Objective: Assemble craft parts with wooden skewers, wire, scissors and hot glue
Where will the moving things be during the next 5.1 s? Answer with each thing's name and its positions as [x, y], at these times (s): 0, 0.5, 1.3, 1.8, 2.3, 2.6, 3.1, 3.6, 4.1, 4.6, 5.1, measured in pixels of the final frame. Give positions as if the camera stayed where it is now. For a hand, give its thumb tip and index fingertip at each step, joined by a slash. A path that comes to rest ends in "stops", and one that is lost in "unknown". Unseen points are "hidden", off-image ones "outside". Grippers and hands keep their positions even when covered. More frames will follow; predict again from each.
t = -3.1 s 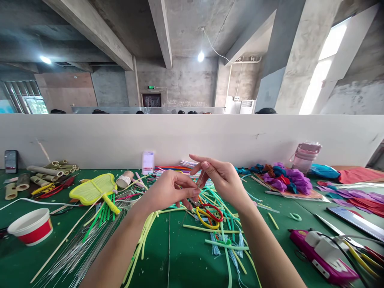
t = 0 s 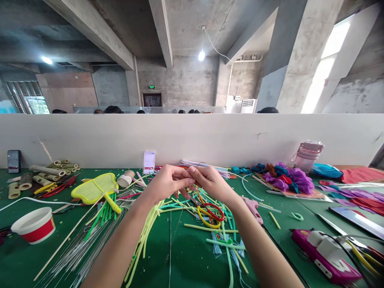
thin silver wire: [193, 178] [192, 177] [195, 171] [201, 172] [201, 173] [202, 174] [203, 171] [204, 173] [202, 173] [209, 172] [211, 170]
left hand: [196, 180]/[196, 183] [197, 182]/[196, 187] [196, 176]/[194, 181] [192, 172]/[191, 177] [190, 171]/[189, 176] [191, 170]/[189, 176] [189, 168]/[187, 173] stops
right hand: [188, 168]/[193, 186] [188, 170]/[189, 184] [193, 162]/[185, 164] [191, 166]/[187, 172] [192, 166]/[189, 169] [192, 167]/[187, 168] [192, 167]/[190, 166] [191, 167]/[192, 168] [195, 164]/[195, 169] [195, 164]/[191, 166] [192, 165]/[189, 165]

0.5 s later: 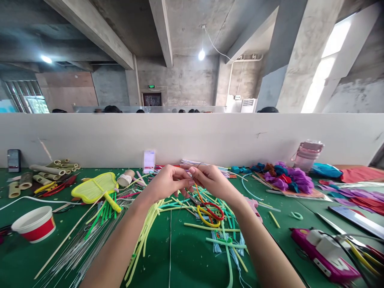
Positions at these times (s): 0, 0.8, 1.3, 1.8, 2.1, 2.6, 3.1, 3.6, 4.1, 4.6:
thin silver wire: [192, 176] [195, 171] [201, 171] [200, 173] [202, 173] [203, 170] [204, 172] [202, 172] [209, 171] [211, 170]
left hand: [197, 181]/[195, 186] [196, 175]/[194, 181] [192, 171]/[191, 177] [190, 170]/[189, 175] [191, 169]/[189, 176] [188, 168]/[187, 173] stops
right hand: [187, 169]/[189, 183] [193, 162]/[184, 163] [191, 165]/[187, 172] [192, 165]/[189, 168] [192, 166]/[187, 168] [191, 167]/[190, 165] [191, 166]/[192, 168] [195, 164]/[194, 168] [195, 164]/[191, 165] [192, 164]/[189, 164]

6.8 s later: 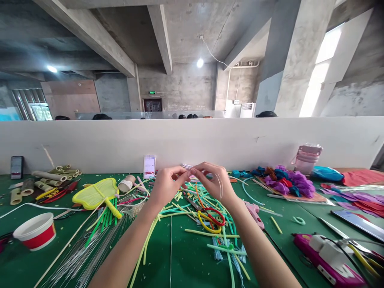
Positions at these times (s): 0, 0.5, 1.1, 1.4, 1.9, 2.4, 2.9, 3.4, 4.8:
thin silver wire: [216, 176] [207, 178] [204, 177] [215, 178] [202, 176] [203, 177] [210, 177] [222, 164] [230, 159]
left hand: [193, 172]/[192, 177] [190, 170]/[190, 177] [190, 170]/[189, 178] [191, 169]/[191, 176] [188, 169]/[187, 176] [189, 170]/[187, 179] [191, 170]/[190, 178] [189, 172]/[188, 179] [189, 175]/[184, 184]
right hand: [192, 171]/[190, 173] [192, 170]/[187, 171] [195, 169]/[191, 172] [193, 168]/[191, 169] [194, 168]/[190, 171] [193, 169]/[190, 173] [196, 167]/[191, 170] [208, 160]/[206, 164] [217, 157]/[215, 159]

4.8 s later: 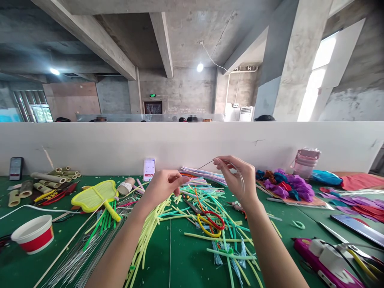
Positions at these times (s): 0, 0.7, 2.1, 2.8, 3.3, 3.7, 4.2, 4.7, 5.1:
thin silver wire: [229, 162] [219, 173] [213, 179] [207, 178] [207, 178] stops
left hand: [189, 178]/[184, 186] [192, 175]/[191, 181] [194, 178]/[191, 187] [190, 175]/[180, 188] [189, 174]/[184, 183] [188, 174]/[182, 184] [187, 174]/[182, 185] [186, 171]/[181, 180] [188, 172]/[185, 175]
right hand: [216, 160]/[214, 162] [204, 167]/[201, 170] [194, 173]/[197, 177] [194, 172]/[199, 177] [198, 170]/[200, 176] stops

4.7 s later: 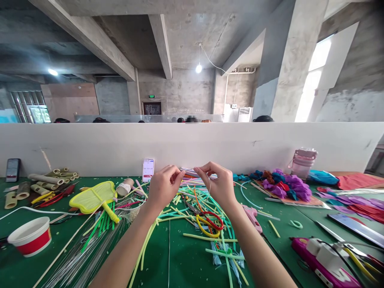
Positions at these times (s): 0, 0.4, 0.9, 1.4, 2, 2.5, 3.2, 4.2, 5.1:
thin silver wire: [206, 177] [207, 177] [201, 178] [199, 180] [200, 180] [202, 181] [206, 181] [205, 179] [191, 167]
left hand: [184, 172]/[179, 181] [186, 173]/[183, 176] [184, 173]/[180, 181] [184, 174]/[184, 179] [184, 174]/[183, 179] [184, 175]/[185, 178] [188, 175]/[188, 179] [185, 176]/[184, 181] [174, 166]/[175, 169]
right hand: [196, 168]/[199, 176] [195, 169]/[200, 176] [192, 171]/[195, 178] [189, 174]/[191, 179] [189, 173]/[191, 179] [190, 174]/[189, 177] [190, 174]/[190, 177] [193, 172]/[193, 175] [196, 165]/[188, 170]

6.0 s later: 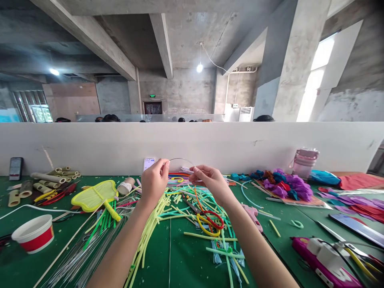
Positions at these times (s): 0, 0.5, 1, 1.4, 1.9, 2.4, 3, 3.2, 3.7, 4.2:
thin silver wire: [188, 162] [188, 161] [189, 161] [185, 155] [190, 160] [188, 169] stops
left hand: [168, 163]/[170, 164] [170, 164]/[171, 164] [169, 164]/[170, 162] [162, 160]/[163, 161] [181, 173]/[180, 171] [184, 168]/[184, 179] [180, 165]/[182, 172] [180, 165]/[182, 172] [181, 167]/[184, 173] [181, 168]/[182, 173]
right hand: [193, 167]/[190, 171] [194, 167]/[193, 172] [194, 166]/[190, 172] [191, 169]/[190, 171] [200, 167]/[197, 166] [191, 171]/[189, 172] [191, 169]/[191, 173] [192, 169]/[192, 173] stops

